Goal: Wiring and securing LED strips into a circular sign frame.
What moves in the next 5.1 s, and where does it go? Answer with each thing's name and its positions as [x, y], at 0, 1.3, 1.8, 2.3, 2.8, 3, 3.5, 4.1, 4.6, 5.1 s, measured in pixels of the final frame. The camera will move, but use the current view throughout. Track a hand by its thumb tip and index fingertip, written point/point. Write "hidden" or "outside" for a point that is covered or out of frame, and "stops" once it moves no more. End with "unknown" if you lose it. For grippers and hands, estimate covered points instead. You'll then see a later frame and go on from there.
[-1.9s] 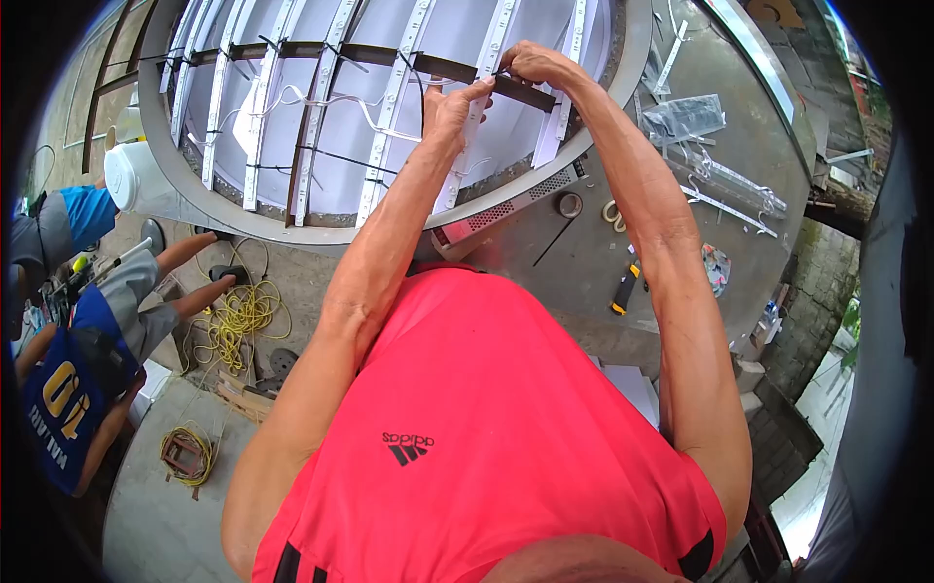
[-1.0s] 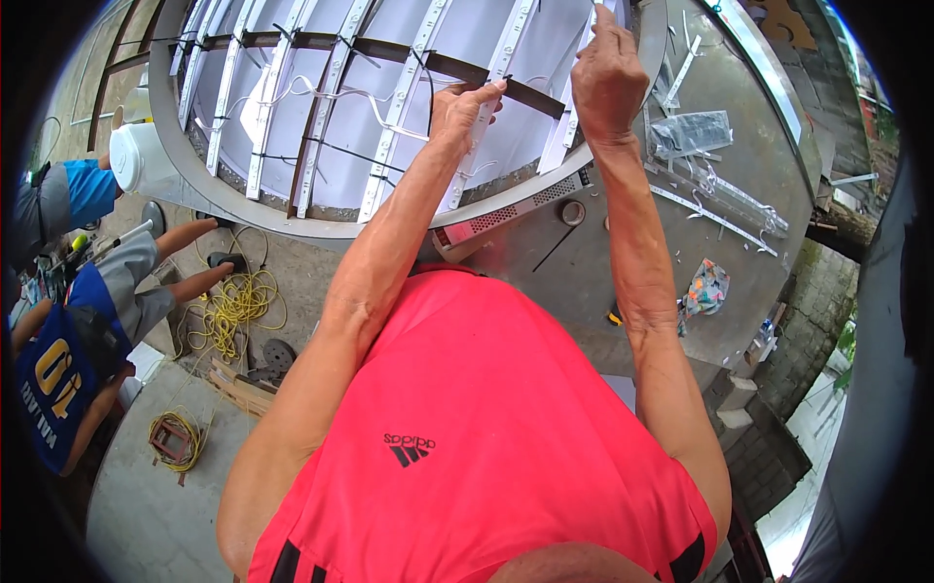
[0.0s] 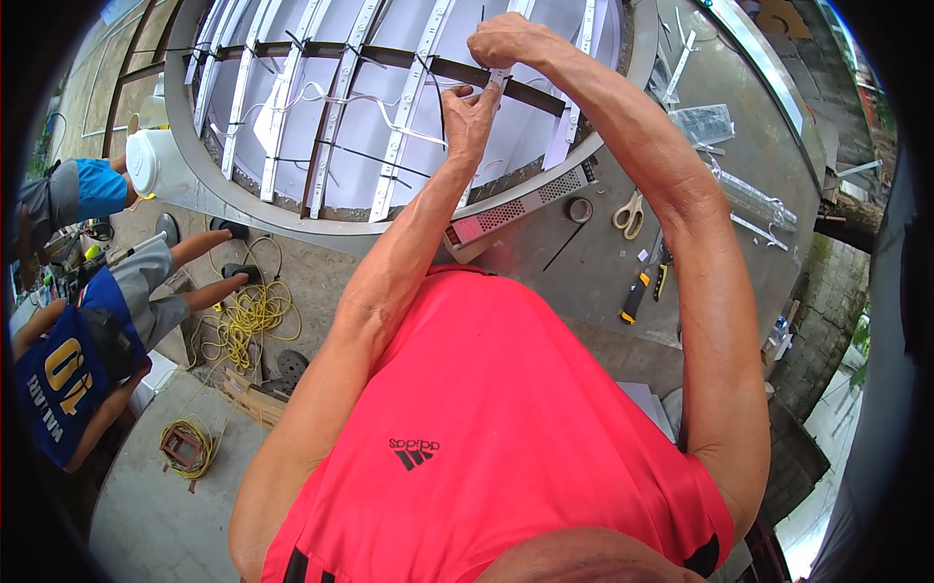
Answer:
black zip tie: [485, 26] [515, 103] [507, 97] [508, 86] [497, 42] [488, 39] [504, 46] [497, 44] [503, 45] [508, 46]
left hand: [498, 85]/[468, 87] [502, 83]/[497, 89] [502, 84]/[501, 90] [501, 85]/[498, 87] [491, 79]/[493, 70] [492, 78]/[499, 74] [501, 77]/[506, 82] [478, 85]/[478, 73] [497, 65]/[496, 50] [500, 62]/[495, 49]
right hand: [493, 52]/[488, 52] [532, 122]/[532, 130] [518, 136]/[514, 132] [524, 111]/[507, 109] [497, 55]/[494, 50] [488, 47]/[489, 41] [498, 49]/[499, 51] [495, 50]/[495, 52] [501, 53]/[501, 54] [507, 52]/[506, 56]

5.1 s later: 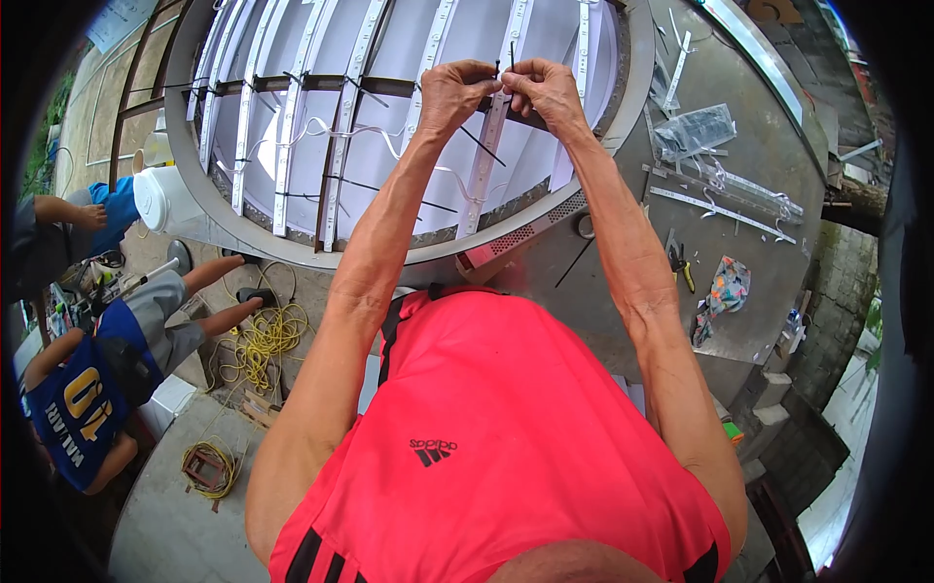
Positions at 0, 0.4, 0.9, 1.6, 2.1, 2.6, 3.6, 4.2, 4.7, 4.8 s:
black zip tie: [506, 67] [495, 69] [498, 70] [506, 79] [509, 83] [509, 77] [510, 75] [509, 74] [517, 96] [522, 103]
left hand: [499, 84]/[494, 71] [492, 67]/[488, 63] [493, 72]/[491, 64] [502, 79]/[501, 71] [506, 80]/[503, 70] [502, 83]/[508, 75] [507, 74]/[510, 69] [512, 81]/[514, 75] [511, 103]/[512, 92] [510, 102]/[512, 90]
right hand: [506, 74]/[505, 77] [501, 83]/[499, 94] [501, 83]/[500, 94] [516, 83]/[513, 94] [515, 83]/[509, 95] [510, 77]/[511, 90] [510, 64]/[511, 59] [509, 62]/[511, 58] [526, 72]/[529, 74] [536, 84]/[539, 86]

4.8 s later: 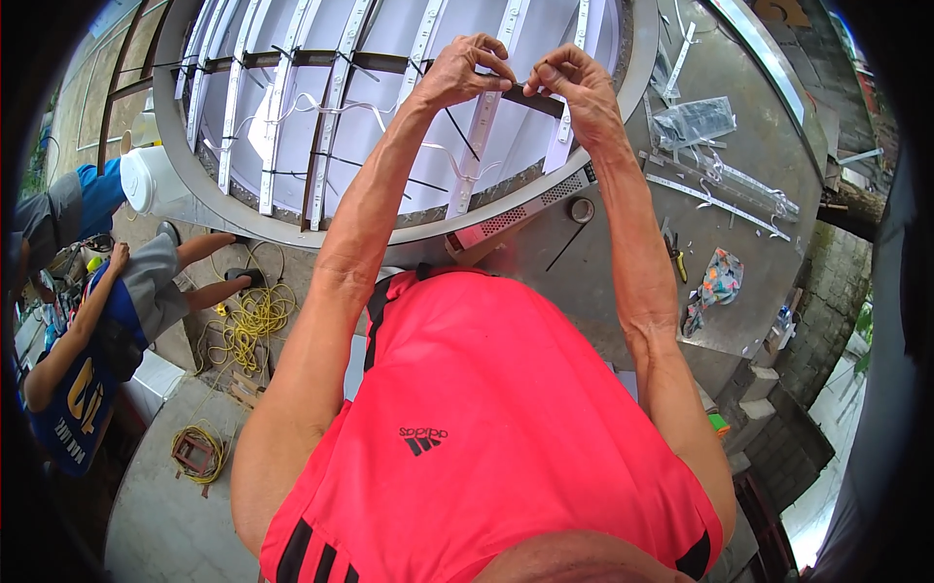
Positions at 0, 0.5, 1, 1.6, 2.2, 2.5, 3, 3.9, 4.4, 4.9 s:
black zip tie: [520, 85] [506, 84] [499, 48] [507, 60] [513, 83] [515, 90] [519, 85] [514, 88] [510, 81] [510, 81]
left hand: [507, 83]/[510, 71] [506, 45]/[491, 53] [505, 50]/[492, 39] [511, 82]/[508, 65] [485, 59]/[488, 42] [500, 28]/[484, 20] outside outside outside [478, 63]/[473, 67]
right hand: [536, 66]/[538, 68] [534, 68]/[534, 71] [515, 26]/[512, 30] [517, 29]/[513, 35] [554, 74]/[547, 75] [543, 103]/[534, 103] [530, 120]/[534, 112] [529, 124]/[527, 103] [557, 106]/[545, 84] [516, 144]/[510, 139]

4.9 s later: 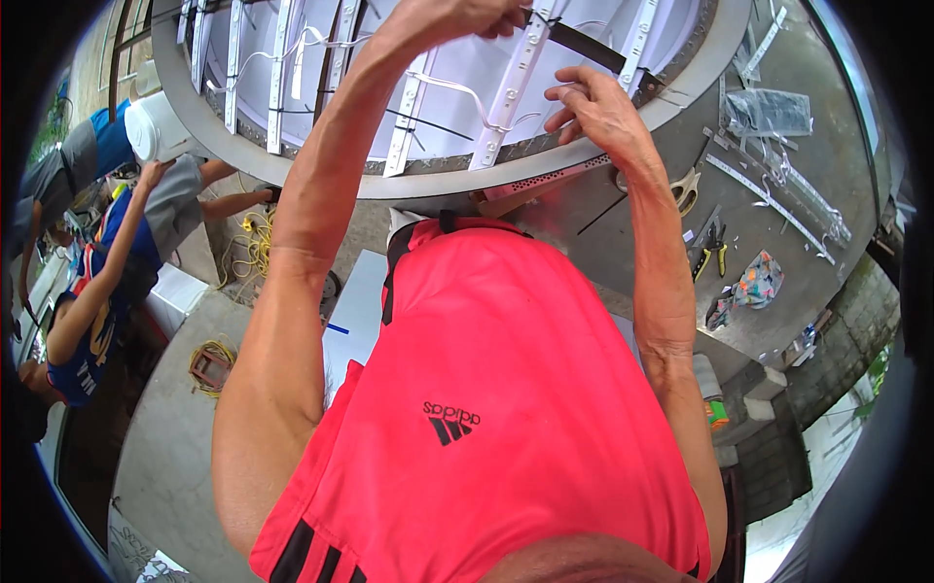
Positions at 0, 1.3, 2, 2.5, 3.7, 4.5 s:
black zip tie: [546, 19] [546, 19] [576, 46] [566, 14] [562, 32] [570, 33]
left hand: outside [456, 141]/[456, 99] [544, 49]/[528, 14] [535, 46]/[526, 10] [541, 40]/[526, 8] outside
right hand: [560, 93]/[556, 84] [560, 79]/[572, 84] [600, 43]/[589, 50] [567, 2]/[560, 16] [616, 37]/[599, 35] outside

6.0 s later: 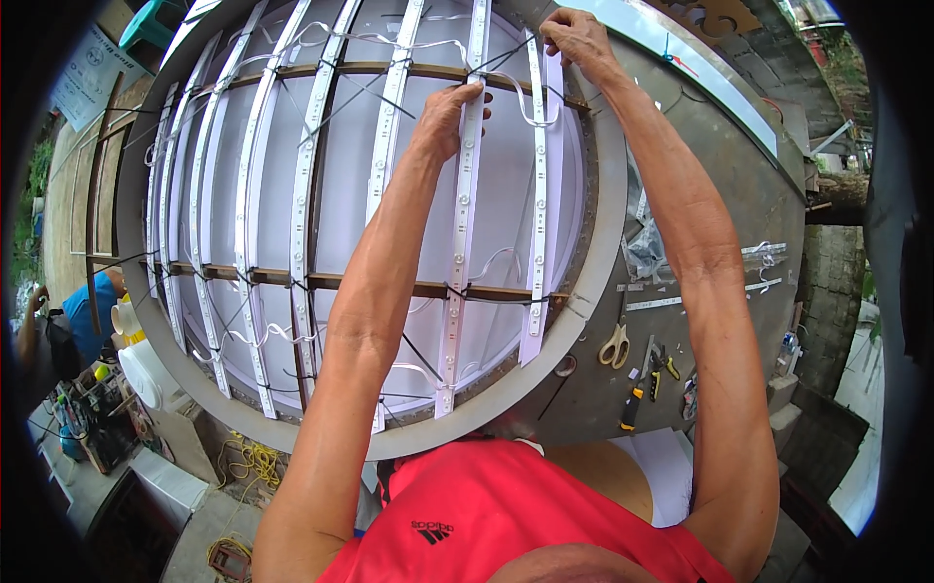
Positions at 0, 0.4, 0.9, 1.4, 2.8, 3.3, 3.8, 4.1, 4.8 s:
black zip tie: [505, 55] [504, 55] [529, 51] [514, 56] [496, 62] [507, 65] hidden hidden hidden
left hand: [481, 83]/[484, 90] [483, 82]/[485, 90] [494, 81]/[496, 90] [492, 80]/[493, 90] [485, 82]/[486, 88] [490, 83]/[492, 91] [478, 124]/[451, 104] [496, 177]/[489, 157] [566, 417]/[574, 397]
right hand: [542, 27]/[542, 30] [540, 24]/[537, 29] [572, 19]/[567, 24] [584, 21]/[579, 29] [505, 56]/[515, 54] [533, 56]/[540, 65] [674, 288]/[670, 281] [637, 343]/[632, 338] [651, 280]/[647, 270]

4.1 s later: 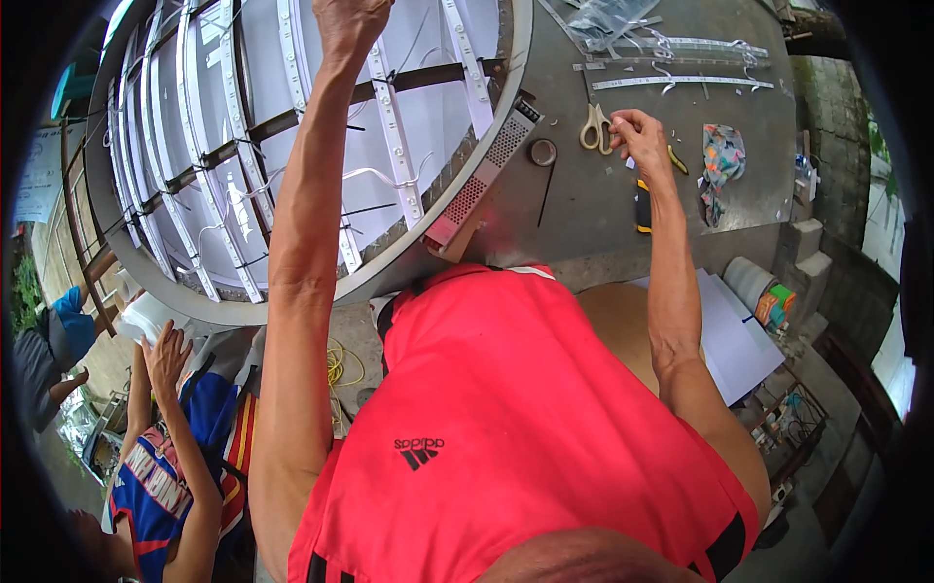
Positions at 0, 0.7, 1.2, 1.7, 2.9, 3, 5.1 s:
clear plastic bag of zip ties: [610, 15] [610, 15] [622, 8] [614, 19] [595, 54] stops
left hand: outside [554, 193]/[558, 171] [569, 170]/[565, 153] [582, 146]/[574, 124] [396, 158]/[371, 160] [396, 157]/[372, 163] [323, 31]/[307, 37]
right hand: [618, 118]/[612, 118] [612, 59]/[604, 51] [593, 31]/[588, 29] [596, 44]/[601, 44] [576, 194]/[571, 184] [576, 194]/[572, 184] [590, 171]/[584, 167]

